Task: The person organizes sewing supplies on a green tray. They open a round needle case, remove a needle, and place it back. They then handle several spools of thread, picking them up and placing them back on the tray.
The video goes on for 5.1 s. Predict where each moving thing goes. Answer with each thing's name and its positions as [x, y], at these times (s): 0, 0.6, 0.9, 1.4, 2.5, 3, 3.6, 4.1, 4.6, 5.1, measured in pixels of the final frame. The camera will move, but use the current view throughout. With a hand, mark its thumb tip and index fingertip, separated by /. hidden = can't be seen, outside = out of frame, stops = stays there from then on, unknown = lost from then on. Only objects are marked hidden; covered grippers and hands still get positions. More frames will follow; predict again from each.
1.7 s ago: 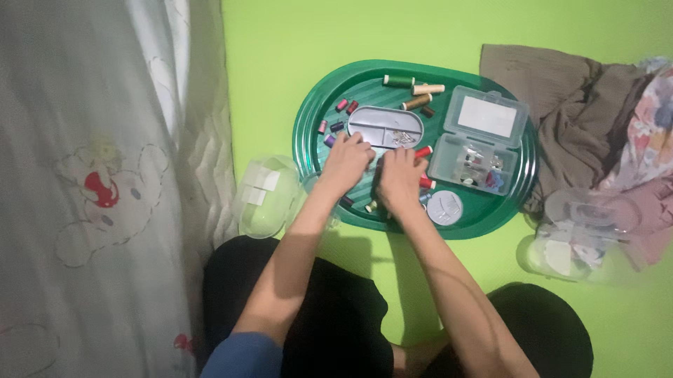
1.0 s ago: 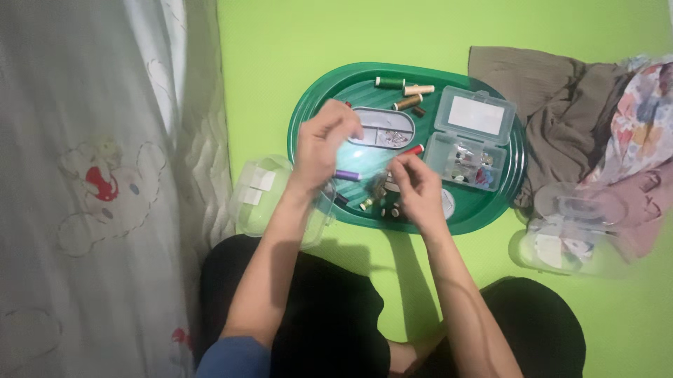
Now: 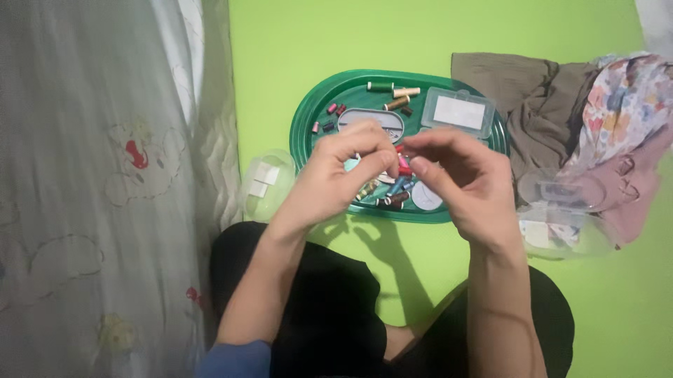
sewing needle: hidden [425, 175] [425, 178] hidden hidden hidden hidden [498, 184] hidden hidden
left hand: [389, 158]/[389, 172] [411, 176]/[411, 192] [410, 181]/[408, 200] [405, 183]/[403, 198] [361, 182]/[365, 201] [359, 174]/[356, 200] [340, 172]/[334, 193] [331, 171]/[324, 188] [313, 159]/[311, 177] [274, 147]/[283, 153]
right hand: [415, 165]/[411, 144] [433, 179]/[436, 176] [439, 179]/[439, 178] [468, 167]/[463, 171] [522, 161]/[523, 169] [563, 155]/[539, 182] [536, 164]/[532, 180] [591, 186]/[559, 201] [555, 178]/[552, 192] [556, 187]/[559, 194]

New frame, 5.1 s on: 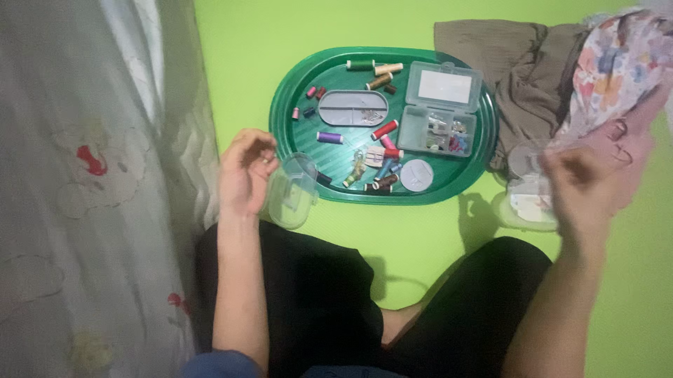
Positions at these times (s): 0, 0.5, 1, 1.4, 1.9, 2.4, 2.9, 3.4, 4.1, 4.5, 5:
round needle case: [416, 175] [416, 175] [416, 175] [416, 175] [423, 174] [428, 173] [420, 154] [417, 146] [428, 164] [417, 154] [430, 166]
left hand: [250, 137]/[260, 143] [250, 143]/[262, 142] [267, 123]/[282, 123] [280, 127]/[292, 128] [379, 150]/[387, 154] [422, 187]/[413, 155] [412, 153]/[407, 135] [405, 157]/[396, 122] [418, 175]/[405, 125] [399, 161]/[391, 130] [408, 168]/[412, 139]
right hand: [547, 161]/[550, 168] [479, 146]/[482, 149] [344, 54]/[337, 69] [322, 139]/[325, 133] [389, 142]/[388, 135] [466, 169]/[469, 165] [468, 164]/[466, 160] [473, 153]/[480, 150] [493, 168]/[507, 174] [520, 169]/[531, 159] [475, 169]/[456, 154]

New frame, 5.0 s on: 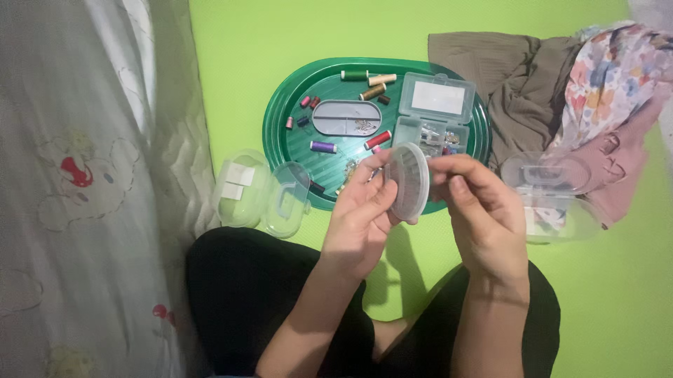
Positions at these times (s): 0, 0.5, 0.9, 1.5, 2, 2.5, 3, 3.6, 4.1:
round needle case: [408, 182] [405, 179] [411, 169] [420, 168] [421, 180] stops
left hand: [388, 183]/[394, 153] [390, 179]/[391, 152] [391, 174]/[395, 156] [424, 194]/[415, 136] [432, 180]/[420, 152] [413, 211]/[430, 148] [415, 206]/[430, 147] [415, 209]/[417, 156] [411, 219]/[414, 147]
right hand: [455, 184]/[436, 169] [450, 162]/[425, 166] [445, 160]/[427, 141] [410, 212]/[422, 140] [405, 222]/[424, 152] [406, 223]/[430, 149] [403, 230]/[432, 152] [401, 233]/[428, 148] [402, 225]/[432, 142]

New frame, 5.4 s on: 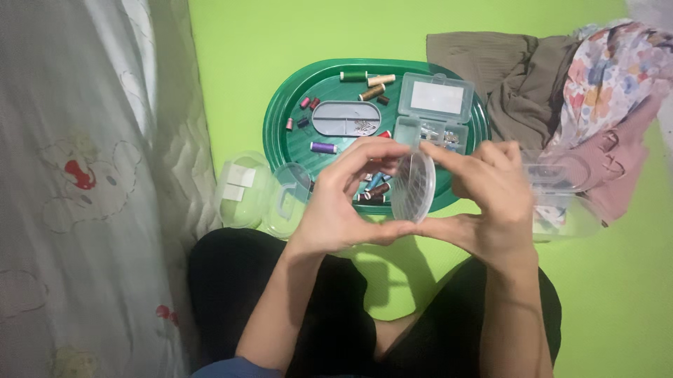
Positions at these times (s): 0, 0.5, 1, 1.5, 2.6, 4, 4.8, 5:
round needle case: [414, 187] [419, 192] [433, 205] [434, 203] [431, 196] [433, 195] [429, 178] [433, 177]
left hand: [409, 230]/[402, 154] [422, 231]/[413, 156] [446, 245]/[418, 171] [437, 251]/[446, 168] [424, 220]/[438, 152] [431, 238]/[447, 154] [448, 208]/[429, 134] [455, 207]/[430, 132]
right hand: [399, 230]/[429, 145] [413, 229]/[425, 154] [422, 234]/[445, 164] [419, 236]/[448, 160] [418, 246]/[444, 151] [415, 235]/[449, 160] [484, 167]/[463, 168] [522, 176]/[501, 160]

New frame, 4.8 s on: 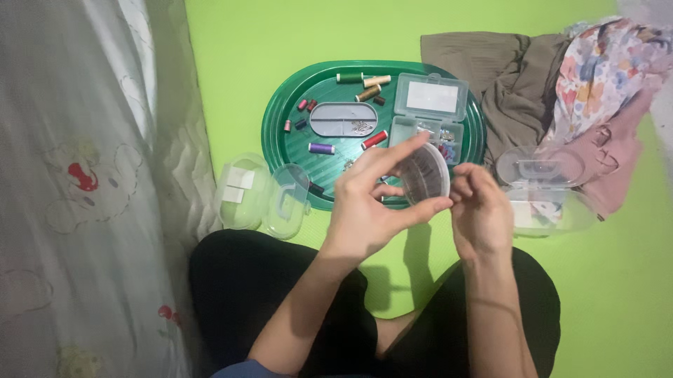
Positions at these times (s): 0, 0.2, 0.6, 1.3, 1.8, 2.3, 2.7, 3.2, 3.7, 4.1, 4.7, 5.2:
round needle case: hidden hidden [415, 175] [403, 173] [401, 172] [397, 173] [400, 176] [376, 175] [375, 182] [374, 182] [363, 178] [384, 207]
left hand: [444, 205]/[424, 132] [450, 204]/[424, 131] [470, 215]/[432, 143] [472, 205]/[433, 141] [473, 200]/[435, 140] [471, 197]/[435, 139] [473, 198]/[437, 139] [458, 195]/[423, 133] [463, 194]/[427, 134] [464, 190]/[427, 132] [443, 187]/[425, 127] [426, 236]/[425, 181]
right hand: [480, 165]/[459, 166] [516, 173]/[496, 157] [521, 177]/[507, 158] [493, 173]/[521, 172] [493, 177]/[516, 172] [489, 183]/[504, 172] [500, 184]/[505, 175] [468, 189]/[476, 172] [480, 174]/[486, 165] [477, 168]/[484, 159] [428, 204]/[441, 156] [417, 240]/[433, 178]

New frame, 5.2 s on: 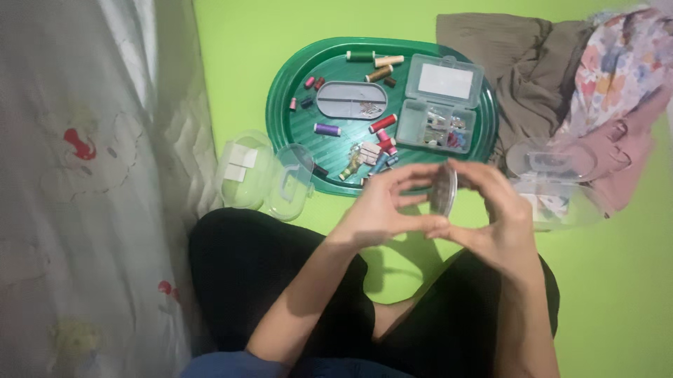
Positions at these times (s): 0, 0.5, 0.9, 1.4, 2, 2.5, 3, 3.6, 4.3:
round needle case: [445, 191] [407, 206] [417, 156] [400, 132] stops
purple thread spool: [327, 129] [327, 129] [327, 129] [336, 112] hidden hidden [320, 126] stops
white needle card: [369, 153] [369, 153] [369, 153] [371, 139] [406, 94] [386, 121] [374, 138] [376, 120] [389, 107]
olive green thread spool: [348, 171] [348, 171] [348, 171] [348, 171] [348, 171] [349, 133] [328, 134] stops
left hand: [440, 226]/[442, 170] [413, 230]/[419, 194] [325, 134]/[336, 121] [343, 127]/[339, 120] [356, 149]/[349, 126] [345, 151]/[340, 140] [380, 150]/[384, 150] [377, 136]/[379, 136] [398, 155]/[399, 156]
right hand: [430, 230]/[453, 166] [412, 238]/[424, 188] [407, 180]/[440, 152] [381, 160]/[386, 136] [422, 114]/[421, 110] [406, 140]/[405, 131] [396, 159]/[395, 143] [400, 150]/[401, 143] [419, 134]/[423, 135]

